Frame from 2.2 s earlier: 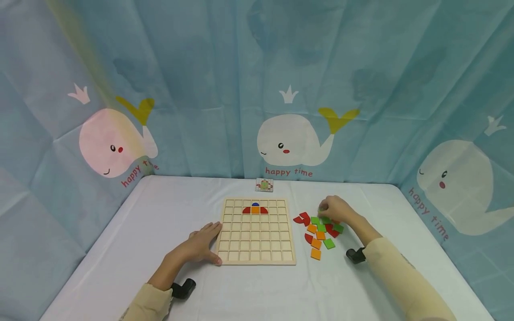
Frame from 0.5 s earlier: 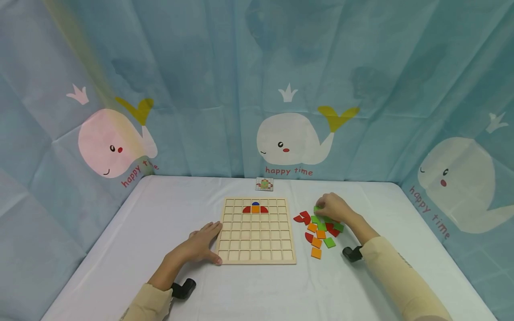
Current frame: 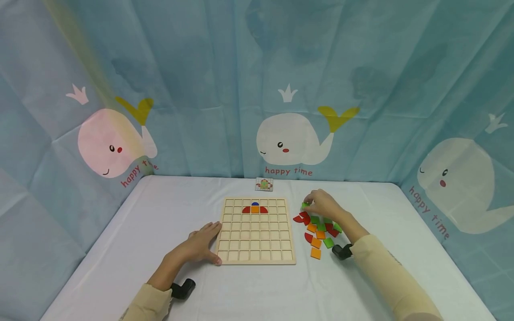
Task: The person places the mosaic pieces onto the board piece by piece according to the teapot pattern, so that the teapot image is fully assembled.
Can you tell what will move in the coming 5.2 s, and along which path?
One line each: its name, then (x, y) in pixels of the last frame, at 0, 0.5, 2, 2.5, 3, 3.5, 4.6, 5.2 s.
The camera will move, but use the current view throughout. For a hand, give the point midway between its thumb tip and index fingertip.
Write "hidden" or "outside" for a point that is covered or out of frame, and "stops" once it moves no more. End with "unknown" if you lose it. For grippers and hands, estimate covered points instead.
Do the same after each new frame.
green square tile: (305, 205) (290, 203) (251, 209) (245, 216) stops
right hand: (299, 208) (285, 207) (245, 214) (240, 219) (238, 220) (244, 216) (290, 212) (306, 219)

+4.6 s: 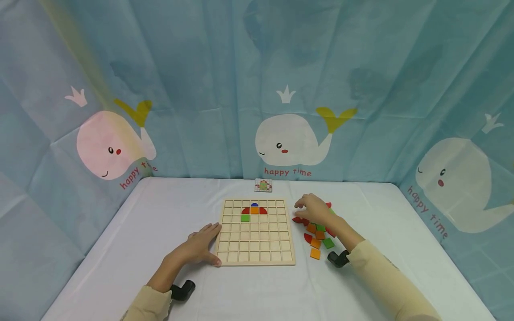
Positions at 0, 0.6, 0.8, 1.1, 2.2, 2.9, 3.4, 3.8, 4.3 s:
green square tile: (314, 220) (314, 220) (314, 218) (314, 218) (314, 218) (307, 215) (293, 212) (280, 209) (268, 210)
right hand: (290, 213) (306, 219) (307, 222) (308, 223) (307, 222) (300, 218) (288, 214) (274, 212) (261, 214)

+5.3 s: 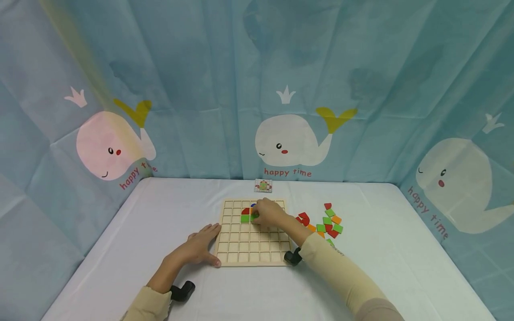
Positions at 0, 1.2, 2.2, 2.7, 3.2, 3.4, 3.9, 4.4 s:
right hand: (247, 222) (273, 211) (310, 210) (322, 214) stops

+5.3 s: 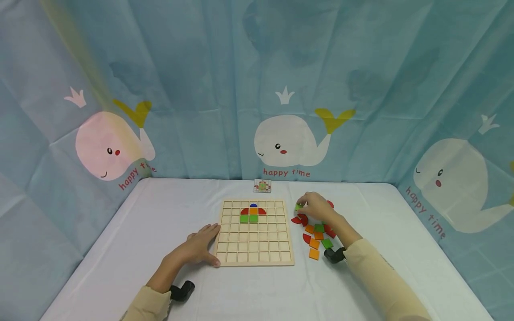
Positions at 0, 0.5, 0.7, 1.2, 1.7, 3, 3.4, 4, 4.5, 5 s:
green square tile: (299, 207) (279, 209) (272, 212) (262, 217) stops
right hand: (292, 210) (271, 214) (266, 215) (256, 220) (255, 221) (302, 211) (319, 214) (333, 223) (339, 223) (337, 223)

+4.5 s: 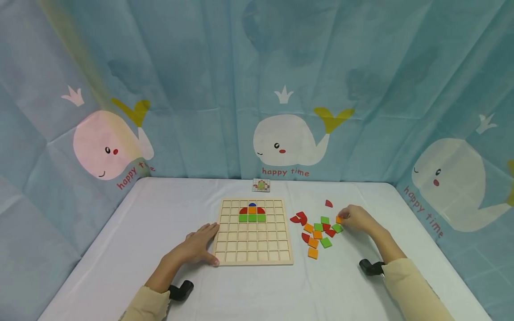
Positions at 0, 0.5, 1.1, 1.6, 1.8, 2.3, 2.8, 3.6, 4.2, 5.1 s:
orange square tile: (340, 219) (339, 218) (331, 213) (313, 210) (306, 209) (283, 211) (261, 215) (242, 225) stops
right hand: (337, 223) (336, 222) (326, 218) (307, 214) (299, 213) (275, 215) (256, 218) (235, 228) (234, 230) (264, 222)

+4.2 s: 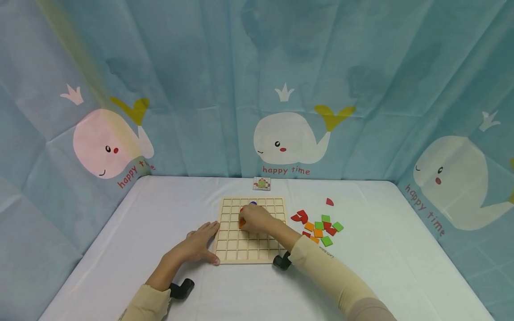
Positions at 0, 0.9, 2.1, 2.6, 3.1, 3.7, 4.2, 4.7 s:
green square tile: (338, 226) (338, 226) hidden (339, 225) (340, 228) (340, 228) (339, 226) (322, 217)
right hand: (235, 229) (265, 221) (323, 225) (332, 231) (336, 233) (336, 232) (334, 230) (315, 221)

